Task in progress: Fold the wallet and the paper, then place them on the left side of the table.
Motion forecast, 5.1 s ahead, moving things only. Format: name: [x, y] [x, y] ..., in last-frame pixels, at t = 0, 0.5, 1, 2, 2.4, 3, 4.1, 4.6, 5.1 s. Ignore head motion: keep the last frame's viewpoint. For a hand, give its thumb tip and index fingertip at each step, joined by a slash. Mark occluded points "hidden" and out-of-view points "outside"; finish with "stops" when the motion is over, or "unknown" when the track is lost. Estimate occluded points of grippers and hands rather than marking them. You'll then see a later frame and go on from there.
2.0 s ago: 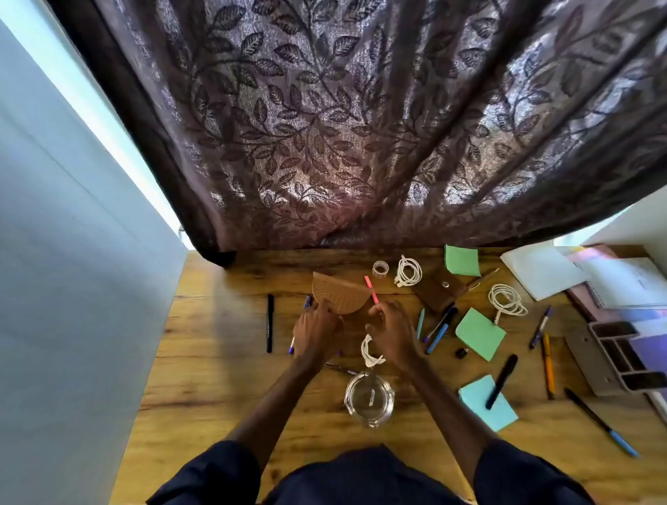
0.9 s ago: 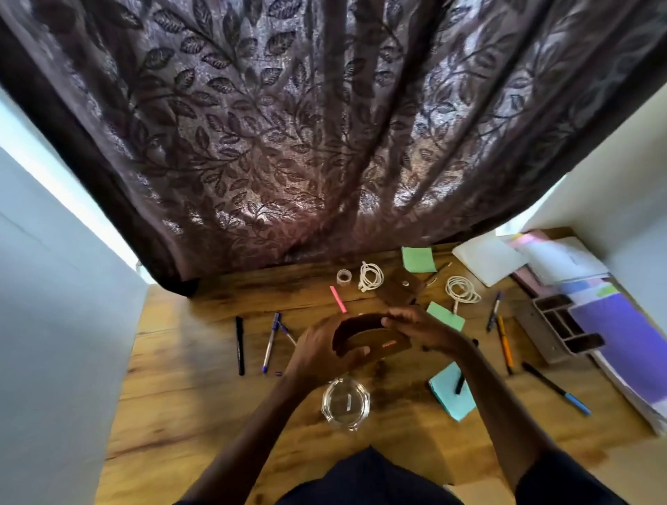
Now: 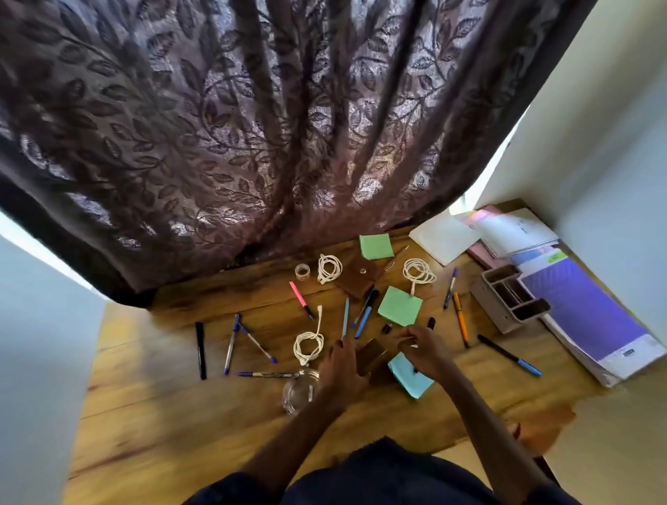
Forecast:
brown curved napkin holder: [373, 355] [374, 356] [360, 368] stops
white paper napkins: [444, 237] [444, 237] [444, 237] [441, 236] [442, 234] [443, 232] [391, 289] [357, 310] [358, 316]
left hand: [373, 372]/[352, 340] [383, 363]/[360, 328] [418, 275]/[413, 261] [432, 260]/[433, 250] [436, 259]/[434, 246] [440, 256]/[436, 251] [365, 275]/[363, 278] [325, 306]/[323, 307] [324, 316]/[324, 315]
right hand: [403, 343]/[397, 340] [407, 324]/[402, 321] [437, 268]/[433, 266] [447, 227]/[457, 218] [439, 226]/[457, 224] [451, 226]/[459, 226] [407, 275]/[404, 271] [385, 300]/[388, 300] [390, 302]/[394, 297]

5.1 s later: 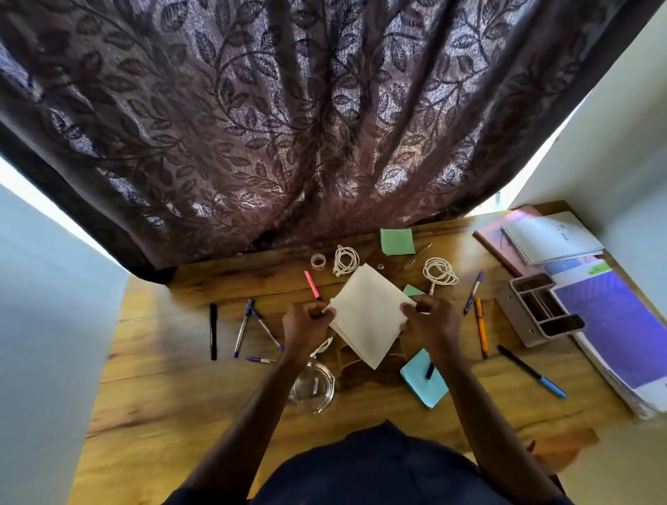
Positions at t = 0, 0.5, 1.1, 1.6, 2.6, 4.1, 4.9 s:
brown curved napkin holder: [367, 373] [367, 373] [367, 373] [367, 373] [367, 373] [369, 369] [326, 320]
white paper napkins: [369, 314] [366, 317] [361, 320] [375, 327] [375, 340] [369, 350] [342, 328]
left hand: [334, 311]/[334, 310] [359, 306]/[357, 305] [347, 294]/[355, 305] [361, 323]/[360, 311] [363, 344]/[359, 332] [353, 362]/[350, 332] [329, 331]/[329, 316]
right hand: [404, 303]/[409, 298] [360, 309]/[366, 297] [356, 317]/[360, 306] [382, 317]/[376, 308] [385, 328]/[379, 320] [385, 365]/[379, 334] [330, 324]/[348, 323]

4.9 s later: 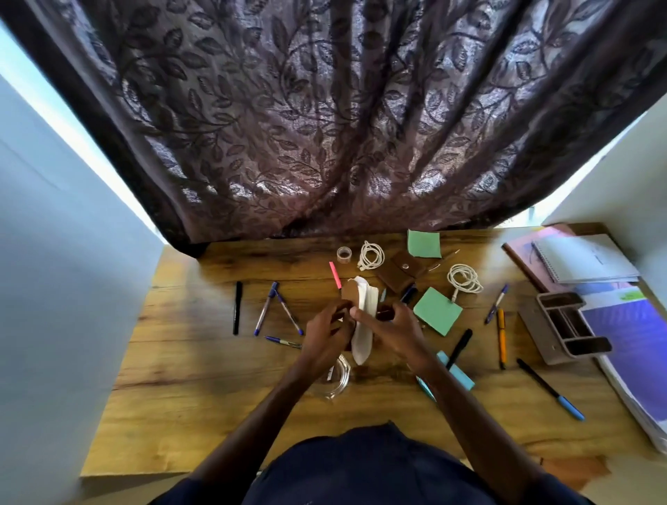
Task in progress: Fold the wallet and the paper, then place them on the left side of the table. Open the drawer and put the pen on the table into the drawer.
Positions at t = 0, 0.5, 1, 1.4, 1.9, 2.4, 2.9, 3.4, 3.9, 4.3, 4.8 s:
brown curved napkin holder: [349, 307] [269, 293] [163, 271] [169, 271] [169, 282] stops
white paper napkins: [365, 318] [255, 289] [149, 270] [153, 269] [149, 285] stops
wooden desk drawer: hidden hidden hidden hidden hidden hidden hidden [601, 458] [581, 446] [556, 452] [580, 480]
left hand: [351, 319]/[352, 305] [273, 312]/[260, 304] [169, 289]/[148, 289] [171, 289]/[147, 284] [223, 308]/[199, 284] [360, 359]/[358, 331] [508, 451]/[517, 448] [511, 470]/[520, 478] [478, 452]/[496, 443] [480, 468]/[497, 463] outside
right hand: [354, 311]/[370, 313] [281, 280]/[274, 308] [221, 282]/[216, 296] [239, 297]/[234, 304] [308, 326]/[304, 329] [409, 401]/[402, 405] [569, 490]/[552, 486] [621, 486]/[584, 484] [612, 446]/[558, 437] [618, 467]/[568, 457] outside

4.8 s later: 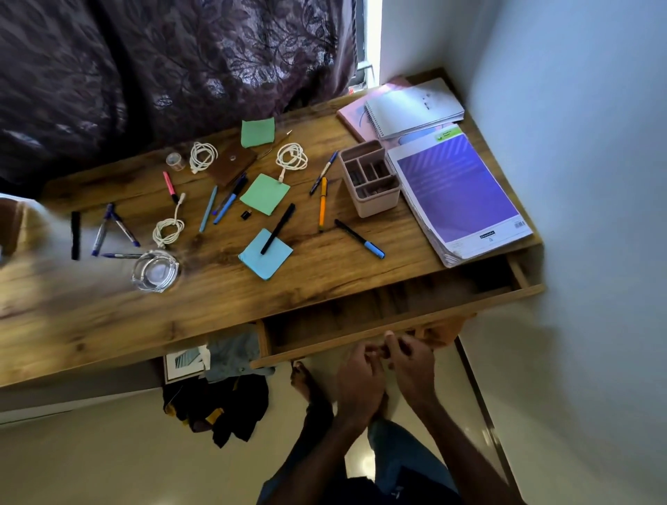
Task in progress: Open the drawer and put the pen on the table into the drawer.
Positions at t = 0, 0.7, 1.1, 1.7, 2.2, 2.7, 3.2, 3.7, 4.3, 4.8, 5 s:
wooden desk drawer: [394, 311] [401, 331] [413, 372] [416, 391] [430, 381] stops
small black object: [246, 214] [246, 214] [246, 214] [246, 214] [246, 214] [246, 214] [246, 214] [246, 214] [249, 237] [303, 350] [313, 369]
left hand: [377, 351]/[378, 348] [367, 398]/[363, 400] [391, 496]/[382, 491] outside outside [167, 427]/[180, 422] [148, 348]/[159, 337] [198, 277]/[210, 260] [204, 283]/[211, 256] [224, 351]/[231, 348] [241, 357]/[247, 354]
right hand: [390, 338]/[385, 348] [385, 387]/[393, 392] [415, 483]/[422, 484] outside outside [231, 443]/[235, 456] [208, 334]/[208, 337] [235, 222]/[232, 224] [230, 238]/[233, 233] [272, 359]/[277, 349] [287, 377]/[290, 372]

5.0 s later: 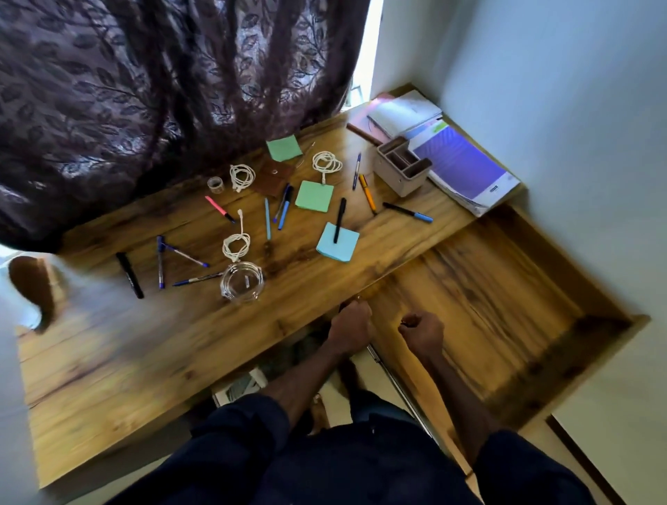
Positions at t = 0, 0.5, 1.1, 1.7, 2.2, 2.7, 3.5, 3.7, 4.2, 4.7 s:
small black object: [410, 322] [384, 314] [383, 317] [389, 321] hidden hidden hidden hidden hidden hidden
clear glass ashtray: [242, 282] [242, 282] [242, 282] [242, 282] [242, 282] [242, 282] [204, 294] [155, 306] [38, 350] [46, 355]
left hand: [370, 318]/[369, 317] [370, 316]/[372, 308] [366, 321]/[371, 311] [364, 328]/[371, 309] [335, 307]/[339, 301] [230, 307]/[224, 306] [190, 305]/[190, 317] [139, 323]/[143, 334] [33, 368]/[39, 379] unknown
right hand: [402, 328]/[402, 324] [382, 321]/[382, 318] [384, 324]/[382, 319] [387, 328]/[388, 322] [350, 305]/[352, 295] [256, 289]/[270, 292] [205, 285]/[220, 283] [170, 285]/[184, 291] [129, 328]/[133, 322] [160, 325]/[160, 322]

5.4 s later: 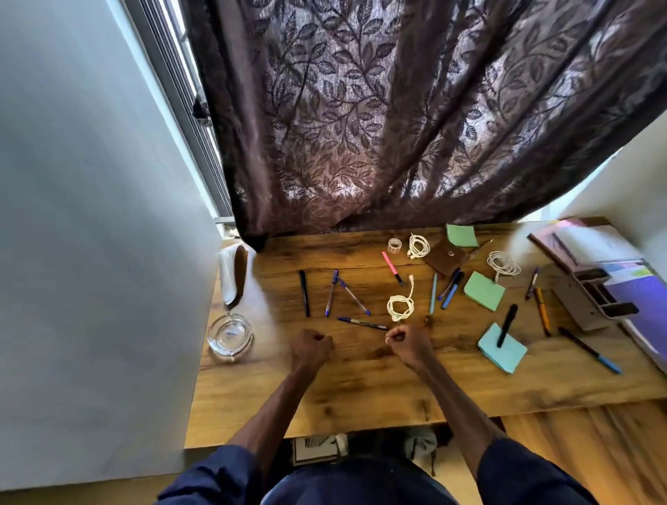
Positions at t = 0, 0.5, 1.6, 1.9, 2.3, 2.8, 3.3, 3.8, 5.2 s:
dark pen with blue cap: [363, 324] [355, 319] [414, 336] [522, 392] [580, 499] [548, 492] [553, 494] outside outside
white pen with blue cap: [353, 297] [353, 297] [422, 310] [537, 373] [607, 488] [568, 487] [571, 485] [582, 490] [622, 503]
left hand: [331, 342]/[333, 350] [348, 327]/[351, 341] [412, 331]/[416, 342] [528, 398]/[515, 409] [585, 496]/[569, 504] [552, 486]/[525, 475] [561, 491]/[529, 478] [570, 496]/[544, 487] [517, 386]/[511, 388]
right hand: [388, 344]/[388, 344] [363, 323]/[367, 322] [426, 329]/[431, 330] [537, 399]/[542, 398] outside outside outside outside [537, 391]/[539, 385]

